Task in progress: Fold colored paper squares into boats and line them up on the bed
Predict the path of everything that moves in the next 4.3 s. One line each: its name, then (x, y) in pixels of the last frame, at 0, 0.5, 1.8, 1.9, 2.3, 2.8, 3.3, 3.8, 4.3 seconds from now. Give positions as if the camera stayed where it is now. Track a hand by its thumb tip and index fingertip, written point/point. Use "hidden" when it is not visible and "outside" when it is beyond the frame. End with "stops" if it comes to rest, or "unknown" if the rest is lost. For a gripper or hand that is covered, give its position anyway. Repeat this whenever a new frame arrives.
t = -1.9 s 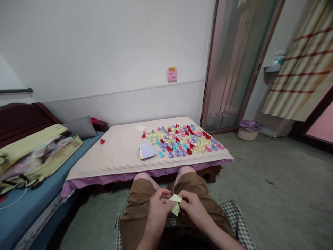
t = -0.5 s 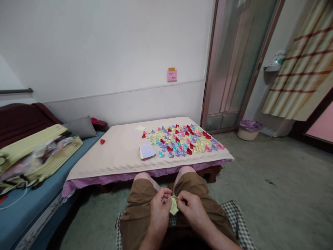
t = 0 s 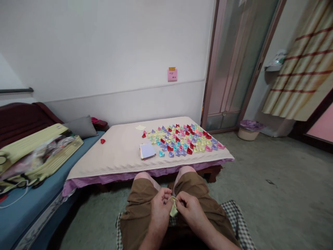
yellow paper boat: (174, 206) (175, 205) (176, 204) (176, 204) (178, 198) (177, 196) (175, 200) (175, 202) (172, 197)
left hand: (173, 199)/(173, 194) (175, 199)/(173, 194) (173, 208)/(175, 194) (173, 209)/(176, 195) (174, 199)/(172, 192) (172, 198)/(178, 198) (171, 196)/(176, 201) (172, 201)/(176, 204) (167, 196)/(174, 195)
right hand: (176, 200)/(177, 208) (178, 201)/(178, 200) (180, 207)/(175, 198) (179, 206)/(175, 198) (181, 202)/(177, 193) (177, 201)/(174, 195) (176, 211)/(170, 194) (175, 210)/(169, 194) (184, 207)/(175, 190)

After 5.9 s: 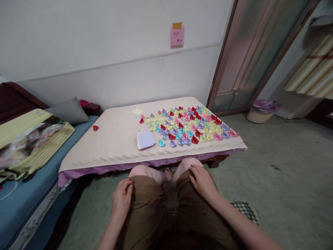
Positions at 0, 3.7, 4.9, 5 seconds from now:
right hand: (192, 176)/(188, 169) (187, 167)/(185, 171) (181, 191)/(172, 189) (178, 193)/(170, 191)

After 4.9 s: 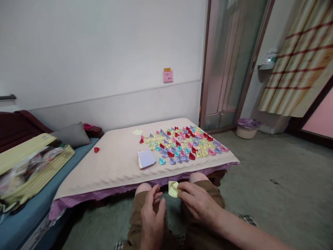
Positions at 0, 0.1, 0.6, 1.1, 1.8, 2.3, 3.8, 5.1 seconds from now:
yellow paper boat: (173, 189) (172, 191) (170, 203) (172, 188) (179, 150) (181, 121) hidden hidden
left hand: (161, 198)/(159, 186) (165, 197)/(161, 187) (165, 198)/(161, 188) (167, 185)/(164, 177) (167, 154)/(165, 154) (167, 144)/(167, 143) (154, 162)/(153, 155) (154, 159)/(154, 158)
right hand: (184, 198)/(176, 198) (182, 200)/(175, 200) (179, 197)/(178, 196) (180, 185)/(178, 184) (183, 153)/(183, 156) (182, 122)/(183, 121) (158, 146)/(158, 149) (160, 145)/(160, 148)

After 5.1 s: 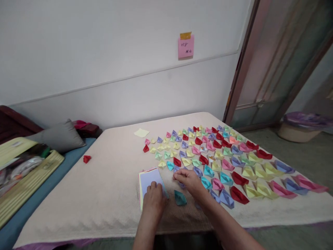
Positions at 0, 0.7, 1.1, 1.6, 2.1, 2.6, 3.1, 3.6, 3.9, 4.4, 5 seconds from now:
lavender paper square: (151, 180) (170, 171) (172, 177) (174, 178) (176, 183) (174, 171) stops
left hand: (163, 196)/(164, 192) (160, 176)/(158, 180) (163, 174)/(163, 172) (167, 179)/(167, 176) (167, 179)/(165, 176) (164, 172)/(167, 179) (167, 174)/(170, 175) (167, 172)/(168, 176) (166, 173)/(168, 174) (165, 173)/(166, 176) (171, 175)/(174, 173)
right hand: (175, 175)/(174, 179) (178, 171)/(177, 167) (181, 176)/(181, 165) (182, 174)/(182, 173) (186, 172)/(183, 172) (185, 172)/(181, 172) (179, 179)/(174, 177) (184, 177)/(177, 168) (181, 178)/(180, 157) (182, 182)/(174, 173) (179, 172)/(180, 175)

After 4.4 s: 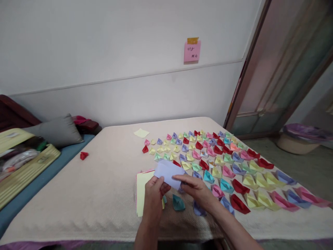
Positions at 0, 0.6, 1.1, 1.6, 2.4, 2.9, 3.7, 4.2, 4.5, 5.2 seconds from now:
lavender paper square: (170, 174) (172, 172) (174, 172) (174, 173) (175, 172) (177, 171) (177, 173) (177, 173) (175, 176) (173, 177)
left hand: (165, 175)/(166, 179) (171, 178)/(174, 176) (178, 180)/(177, 175) (170, 179)/(168, 173) (168, 179)/(170, 174) (173, 183)/(175, 178) (169, 179)/(160, 169) (177, 183)/(176, 183) stops
right hand: (182, 187)/(174, 176) (180, 176)/(181, 179) (180, 176)/(186, 179) (177, 183)/(177, 170) (180, 183)/(181, 161) (179, 182)/(180, 181) (179, 178)/(183, 174) (182, 176)/(185, 169) (180, 179)/(183, 169) (181, 176)/(183, 176)

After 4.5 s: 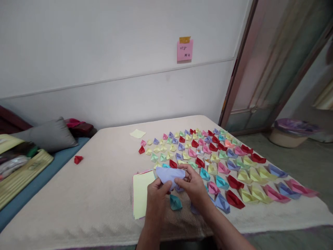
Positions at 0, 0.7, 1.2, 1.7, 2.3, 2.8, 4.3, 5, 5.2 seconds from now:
lavender paper square: (170, 176) (168, 177) (171, 180) (173, 181) (174, 182) (173, 180) (170, 187) (175, 190) (176, 186)
left hand: (171, 181)/(173, 181) (171, 181)/(172, 182) (163, 178)/(161, 172) (164, 180)/(163, 170) (167, 183)/(167, 179) (163, 182)/(166, 182) (166, 182)/(164, 180) (171, 184)/(170, 179) (173, 182)/(176, 182)
right hand: (175, 179)/(178, 169) (176, 176)/(178, 175) (177, 177)/(180, 176) (181, 180)/(180, 179) (181, 180)/(181, 178) (184, 180)/(180, 179) (180, 181)/(177, 180) (176, 188)/(175, 187) (177, 185)/(176, 185)

